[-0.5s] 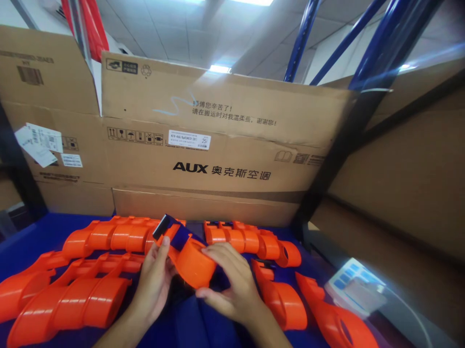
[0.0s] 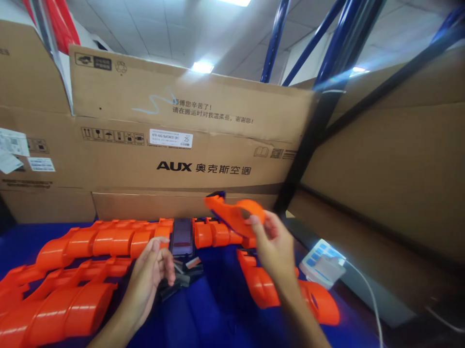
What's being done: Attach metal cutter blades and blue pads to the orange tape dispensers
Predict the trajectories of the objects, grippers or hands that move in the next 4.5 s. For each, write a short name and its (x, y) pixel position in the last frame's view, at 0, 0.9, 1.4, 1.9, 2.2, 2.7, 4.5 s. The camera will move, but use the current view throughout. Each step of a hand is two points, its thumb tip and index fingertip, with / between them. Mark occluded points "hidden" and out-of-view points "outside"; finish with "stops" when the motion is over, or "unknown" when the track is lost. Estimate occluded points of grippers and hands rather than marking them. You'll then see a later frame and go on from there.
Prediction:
orange tape dispenser: (238, 215) (286, 247) (281, 247) stops
orange tape dispenser: (317, 301) (317, 301) (266, 289) (211, 276) (175, 267) (154, 270) (171, 280)
left hand: (158, 239)/(167, 241) (169, 249)/(175, 256) (174, 252)/(177, 258) (179, 253)/(184, 255) (174, 249)/(181, 245) (153, 236)/(165, 248) (172, 244)/(183, 250)
right hand: (252, 216)/(250, 212) (281, 237)/(287, 238) unknown

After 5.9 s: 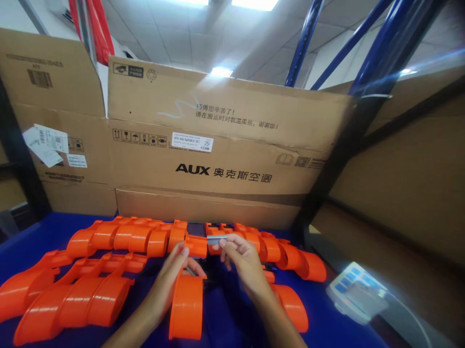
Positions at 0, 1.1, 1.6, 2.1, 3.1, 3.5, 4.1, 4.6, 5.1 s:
orange tape dispenser: (187, 295) (190, 292) (188, 290) (186, 286) (198, 306) (199, 307) (188, 305) (185, 302) (185, 301)
metal cutter blade: (217, 238) (207, 235) (198, 234) (193, 231) (201, 241) (203, 242) (195, 239) stops
small black plastic piece: hidden hidden hidden hidden (209, 244) (205, 248) (194, 245) stops
left hand: (190, 246)/(194, 264) (188, 245)/(191, 244) (187, 244)/(192, 262) (182, 242)/(188, 263) (199, 254)/(200, 255) (201, 255)/(202, 254) (194, 257)/(194, 260) (191, 252)/(191, 262) (190, 251)/(190, 260)
right hand: (220, 239)/(220, 244) (221, 242)/(217, 249) (214, 247)/(207, 244) (218, 275)/(215, 274) (219, 250)/(217, 244) (216, 252)/(211, 247) (224, 250)/(225, 257) (212, 264)/(222, 271) (216, 269)/(220, 272)

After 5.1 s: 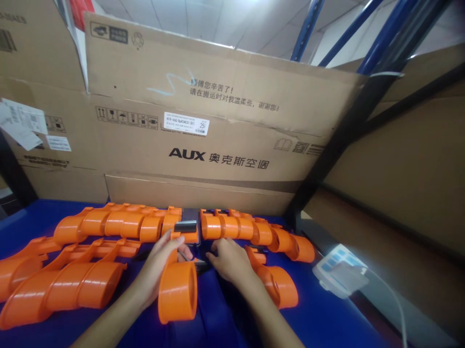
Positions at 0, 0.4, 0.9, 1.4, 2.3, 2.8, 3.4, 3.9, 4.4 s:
orange tape dispenser: (179, 282) (179, 282) (180, 284) (180, 288) (184, 289) (184, 290) (184, 292) (184, 292) (186, 299)
small black plastic piece: (185, 228) (187, 228) (187, 229) (187, 231) (186, 235) (188, 237) (188, 237) (188, 237) hidden
small blue pad: hidden hidden hidden (210, 231) (206, 238) (202, 246) (201, 248) (197, 249) (203, 253)
left hand: (184, 236)/(184, 244) (185, 237)/(186, 243) (185, 238)/(185, 244) (188, 240)/(187, 243) (190, 239)/(189, 235) (193, 241)/(193, 235) (193, 242)/(193, 237) (192, 243)/(193, 239) (202, 264)/(204, 237)
right hand: (210, 252)/(214, 255) (210, 253)/(214, 251) (211, 253)/(213, 247) (210, 230)/(214, 234) (202, 236)/(209, 239) (202, 245)/(209, 255) (203, 246)/(211, 257) (200, 252)/(209, 257) (205, 241)/(199, 232)

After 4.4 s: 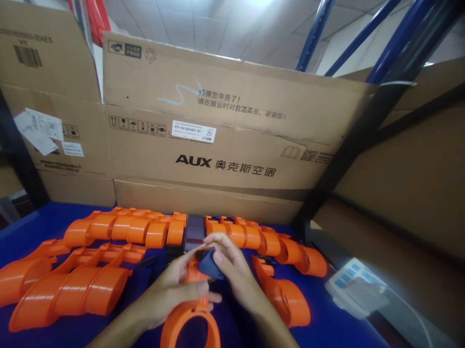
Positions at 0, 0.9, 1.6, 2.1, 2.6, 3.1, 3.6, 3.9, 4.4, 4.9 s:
orange tape dispenser: (192, 311) (176, 308) (196, 308) (191, 298) (211, 267) (210, 265) (197, 255) stops
small blue pad: (209, 263) (182, 247) (191, 252) (180, 243) (187, 250) (186, 254) hidden hidden hidden hidden
long blue pad: hidden hidden (215, 257) (206, 253) (214, 242) (211, 244) (206, 260) (205, 262) stops
left hand: (208, 275)/(209, 245) (182, 240)/(200, 240) (193, 248)/(203, 241) (182, 241)/(202, 235) (189, 249)/(185, 231) (187, 254)/(184, 229) (188, 250)/(184, 230) (190, 252)/(182, 236) stops
right hand: (212, 251)/(205, 240) (227, 281)/(217, 276) (224, 240)/(224, 234) (217, 243)/(207, 231) (219, 248)/(213, 234) (215, 252)/(212, 233) (202, 278)/(208, 238) (201, 279)/(207, 243) stops

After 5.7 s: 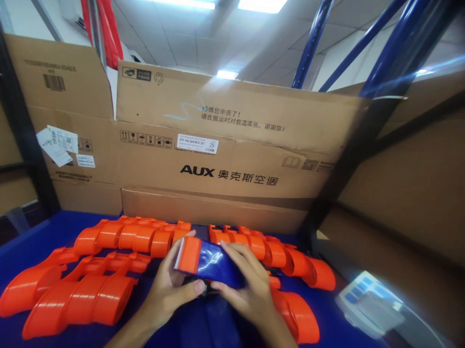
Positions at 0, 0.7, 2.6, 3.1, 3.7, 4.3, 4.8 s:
orange tape dispenser: (207, 264) (214, 282) hidden (344, 346) stops
orange tape dispenser: (256, 245) (256, 245) (256, 245) (256, 245) (254, 246) (266, 237) (188, 277)
left hand: (203, 279)/(190, 232) (197, 279)/(192, 250) (182, 245)/(183, 242) (191, 252)/(193, 253) (193, 252)/(195, 254) (193, 253)/(196, 254) (184, 246)/(195, 249)
right hand: (214, 280)/(223, 239) (222, 272)/(218, 244) unknown

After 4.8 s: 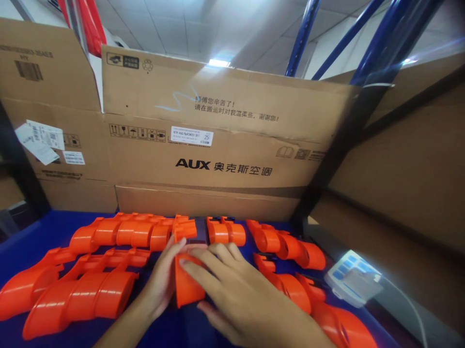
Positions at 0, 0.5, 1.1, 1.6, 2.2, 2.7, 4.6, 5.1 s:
orange tape dispenser: (189, 268) (177, 269) (177, 271) (178, 271) (187, 275) (193, 287) (195, 290) hidden
metal cutter blade: hidden hidden hidden (195, 263) (207, 240) (219, 234) (211, 234) (203, 236)
left hand: (183, 239)/(195, 241) (174, 234)/(190, 249) (176, 236)/(191, 249) (176, 236)/(190, 250) (185, 241)/(188, 248) (196, 249)/(193, 243) (194, 242)/(202, 260) unknown
right hand: (205, 297)/(186, 263) (207, 273)/(208, 272) (201, 271)/(207, 274) (203, 273)/(202, 270) (213, 244)/(213, 248) (225, 237)/(223, 232) (216, 237)/(214, 231) (217, 250)/(215, 225)

